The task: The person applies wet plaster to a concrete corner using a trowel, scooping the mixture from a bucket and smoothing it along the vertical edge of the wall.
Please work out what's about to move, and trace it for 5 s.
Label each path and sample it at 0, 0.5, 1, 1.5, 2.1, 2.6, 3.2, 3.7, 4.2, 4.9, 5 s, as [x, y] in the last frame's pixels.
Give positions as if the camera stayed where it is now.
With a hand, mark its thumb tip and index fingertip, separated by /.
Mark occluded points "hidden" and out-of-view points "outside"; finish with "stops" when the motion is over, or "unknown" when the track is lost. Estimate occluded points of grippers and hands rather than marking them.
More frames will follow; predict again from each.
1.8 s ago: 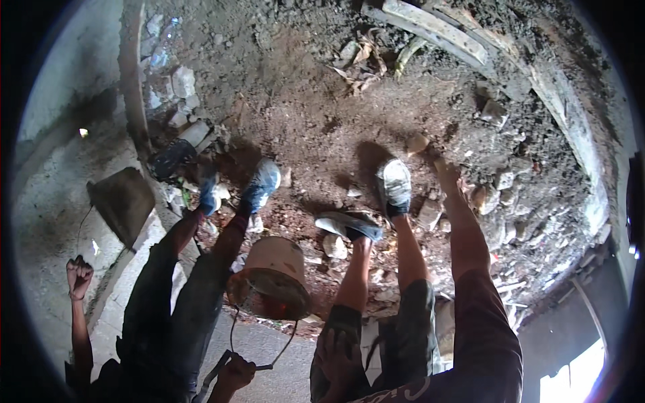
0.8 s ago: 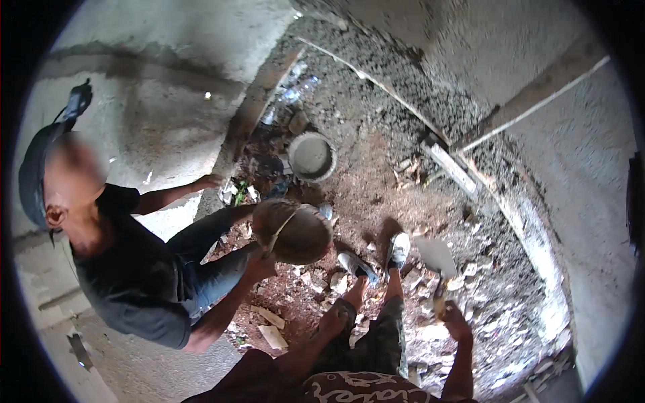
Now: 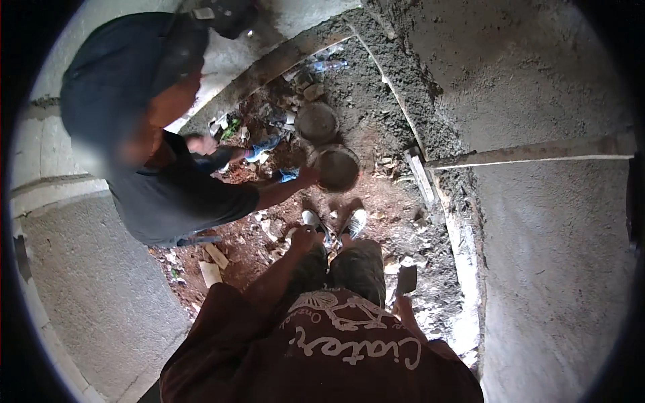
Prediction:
metal trowel with wooden handle: [406, 281] [401, 201] [370, 151] [380, 137] [360, 144] [354, 136] [372, 114] [336, 113] [325, 135] [321, 118] [317, 118]
orange plaster bucket: [336, 168] [321, 156] [300, 141] [307, 152] [296, 168] [275, 180] [268, 171] stops
left hand: [316, 231]/[313, 229] [326, 208]/[325, 207] [298, 173]/[297, 172] [314, 168]/[302, 166] [323, 184]/[320, 189] [294, 202]/[292, 204] [323, 128]/[326, 137] [324, 168]/[311, 164] [318, 191]/[308, 192] stops
right hand: [392, 294]/[395, 296] [394, 225]/[396, 229] [367, 181]/[370, 186] [383, 166]/[390, 168] [371, 171]/[377, 174] [364, 162]/[372, 163] [373, 135]/[382, 141] [348, 129]/[352, 131] [334, 149]/[336, 149] [325, 135]/[329, 135] [321, 133]/[326, 135]

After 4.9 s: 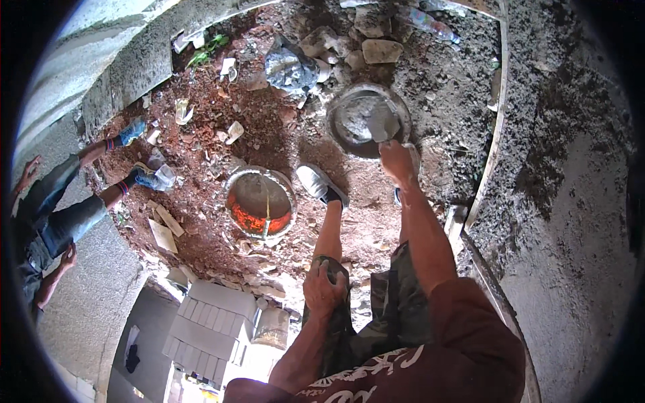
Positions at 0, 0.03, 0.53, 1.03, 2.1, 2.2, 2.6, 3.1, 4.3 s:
metal trowel with wooden handle: [382, 124] [376, 124] [386, 135] [335, 144] [600, 224] [613, 232] [382, 160] [367, 134] [430, 171]
left hand: [337, 274]/[322, 262] [337, 273]/[323, 262] [340, 273]/[326, 261] [335, 273]/[325, 262] [338, 270]/[325, 260] [337, 275]/[321, 263] [324, 268]/[309, 260] [309, 270]/[298, 263] [334, 259]/[322, 255]
right hand: [372, 150]/[377, 149] [369, 147]/[373, 148] [377, 157]/[384, 159] [389, 177]/[393, 174] [570, 205]/[566, 194] [593, 246]/[589, 240] [390, 188]/[391, 185] [372, 167]/[379, 167] [445, 214]/[446, 209]

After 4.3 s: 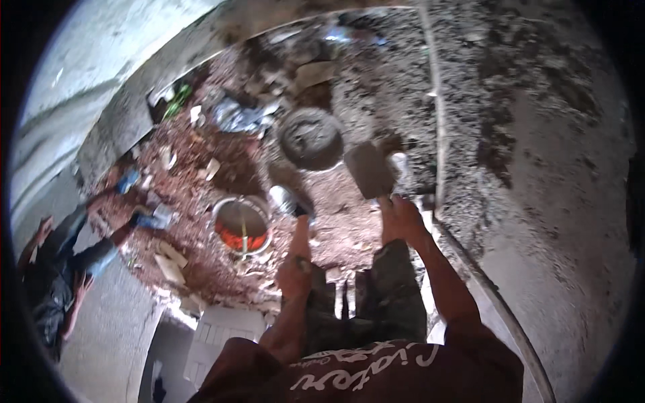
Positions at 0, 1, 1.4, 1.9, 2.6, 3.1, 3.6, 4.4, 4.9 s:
metal trowel with wooden handle: [369, 170] [182, 261] [578, 85] [331, 153] [249, 141] [300, 151] [337, 160] [172, 247] [567, 224]
left hand: [304, 261]/[295, 260] [298, 267]/[290, 266] [306, 263]/[298, 264] [297, 268]/[287, 266] [293, 271]/[284, 268] [308, 263]/[296, 258] [295, 267]/[287, 266] [293, 267]/[282, 266] [292, 264]/[283, 261]
right hand: [390, 206]/[393, 201] [251, 255]/[253, 247] [568, 138]/[564, 128] [337, 169]/[340, 168] [282, 176]/[286, 173] [560, 186]/[559, 182] [352, 178]/[355, 174] [242, 258]/[243, 249] [527, 267]/[523, 265]

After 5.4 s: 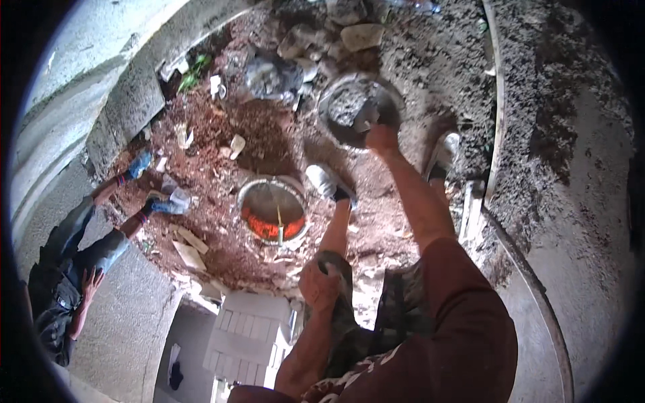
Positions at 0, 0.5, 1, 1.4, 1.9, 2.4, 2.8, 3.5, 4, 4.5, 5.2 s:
metal trowel with wooden handle: [366, 116] [278, 131] hidden [446, 149] [356, 131] [162, 250] hidden [366, 124] [188, 167] hidden [337, 138]
left hand: [329, 265]/[317, 260] [326, 269]/[312, 267] [351, 255]/[340, 258] [346, 258]/[335, 261] [322, 269]/[311, 269] [342, 259]/[327, 260] [356, 246]/[341, 251] [337, 260]/[327, 261] [321, 263]/[309, 264] [358, 249]/[342, 247] [316, 276]/[304, 273]
right hand: [368, 135]/[374, 134] [336, 167]/[334, 155] [616, 127]/[608, 123] [456, 188]/[460, 186] [370, 154]/[376, 151] [251, 253]/[251, 240] unknown

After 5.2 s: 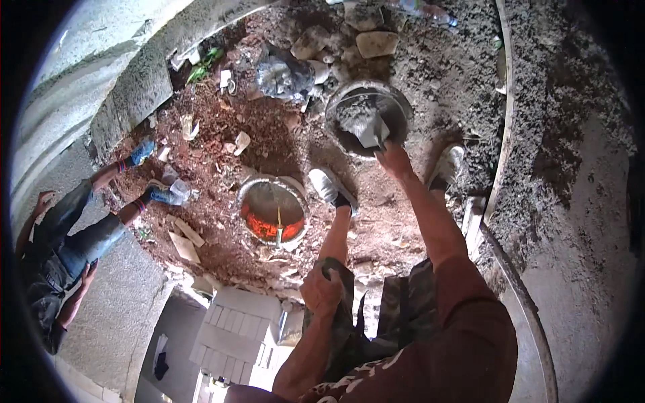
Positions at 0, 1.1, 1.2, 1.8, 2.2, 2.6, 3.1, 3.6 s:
metal trowel with wooden handle: [373, 130] hidden [603, 234] [380, 124] [412, 92] [96, 393] [517, 194] [374, 125]
left hand: [332, 269]/[321, 264] [372, 244]/[358, 242] [373, 244]/[359, 242] [341, 265]/[331, 263] [353, 256]/[341, 254] [375, 250]/[359, 246] [376, 246]/[358, 243] [344, 262]/[333, 258]
right hand: [376, 150]/[384, 144] [611, 291]/[606, 288] [577, 270]/[573, 270] [396, 149]/[402, 148] [398, 145]/[398, 129] outside/[296, 344] [516, 236]/[516, 233] [391, 143]/[395, 142]

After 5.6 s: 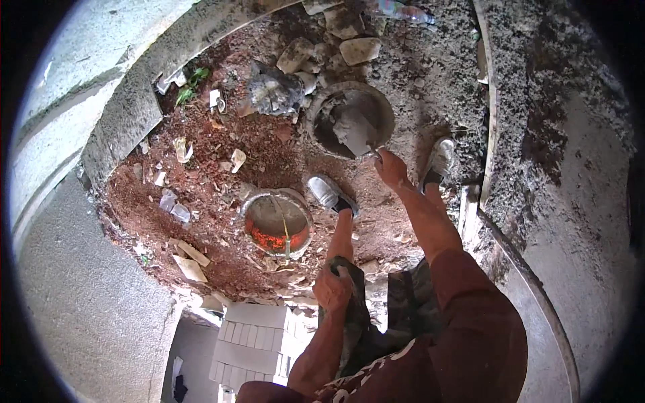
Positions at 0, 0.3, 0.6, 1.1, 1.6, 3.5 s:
metal trowel with wooden handle: [357, 135] [346, 125] [99, 252] [609, 96] [381, 112] [398, 98]
left hand: [342, 268]/[329, 266] [351, 262]/[339, 263] [355, 244]/[343, 244] [373, 263]/[359, 258] [378, 253]/[365, 248] [383, 242]/[372, 242]
right hand: [375, 157]/[379, 149] [391, 154]/[394, 145] [213, 229]/[213, 200] [610, 131]/[604, 135] [387, 134]/[387, 130] [418, 114]/[418, 115]

